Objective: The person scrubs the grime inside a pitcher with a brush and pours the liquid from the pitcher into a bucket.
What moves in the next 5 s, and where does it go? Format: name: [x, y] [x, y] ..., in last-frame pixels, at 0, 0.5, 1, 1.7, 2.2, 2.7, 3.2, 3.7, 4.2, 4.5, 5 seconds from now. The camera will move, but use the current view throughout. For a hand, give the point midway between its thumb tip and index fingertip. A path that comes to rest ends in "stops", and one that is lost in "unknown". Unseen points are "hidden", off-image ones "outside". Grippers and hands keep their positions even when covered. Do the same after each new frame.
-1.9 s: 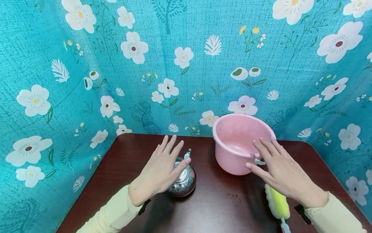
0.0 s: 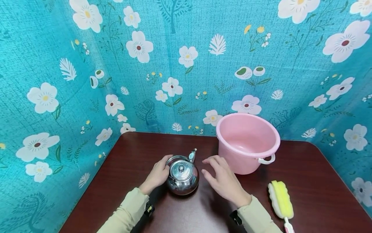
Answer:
right hand: [206, 168] [193, 169] [185, 169] stops

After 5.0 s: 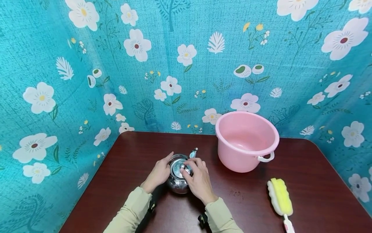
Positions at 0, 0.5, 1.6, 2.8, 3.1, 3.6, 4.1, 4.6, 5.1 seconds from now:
round steel teapot lid: [181, 168] [184, 169] [207, 168] [214, 179] [214, 182] [213, 184] [214, 185] stops
right hand: [184, 168] [187, 168] [210, 168] [217, 179] [217, 180] [216, 182] [216, 184] stops

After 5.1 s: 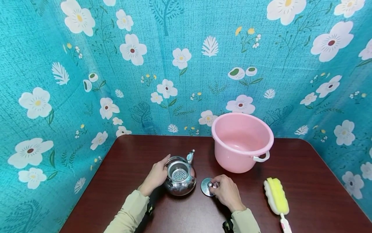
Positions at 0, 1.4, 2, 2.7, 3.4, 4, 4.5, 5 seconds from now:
right hand: [214, 187] [213, 184] [203, 178] [191, 176] [190, 169] stops

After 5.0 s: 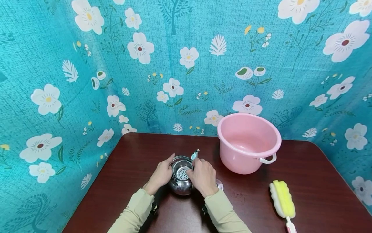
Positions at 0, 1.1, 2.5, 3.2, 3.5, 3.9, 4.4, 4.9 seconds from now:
perforated steel tea strainer: [183, 171] [183, 169] [184, 168] [184, 167] [186, 168] [190, 170] [192, 171] [194, 172]
right hand: [195, 170] [196, 166] [194, 164] [194, 162] [197, 162] [199, 163] [202, 163] [203, 166]

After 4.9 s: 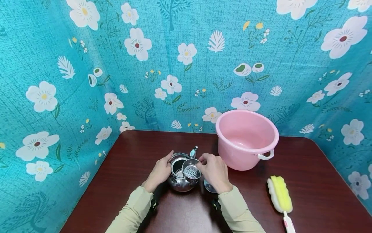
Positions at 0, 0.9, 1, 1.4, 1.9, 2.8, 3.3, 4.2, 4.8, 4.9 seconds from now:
perforated steel tea strainer: [192, 169] [201, 172] [203, 173] [211, 175] [222, 178] [238, 184] [242, 185] [241, 186] stops
right hand: [202, 163] [211, 165] [213, 166] [222, 168] [234, 171] [249, 176] [252, 177] [252, 180] stops

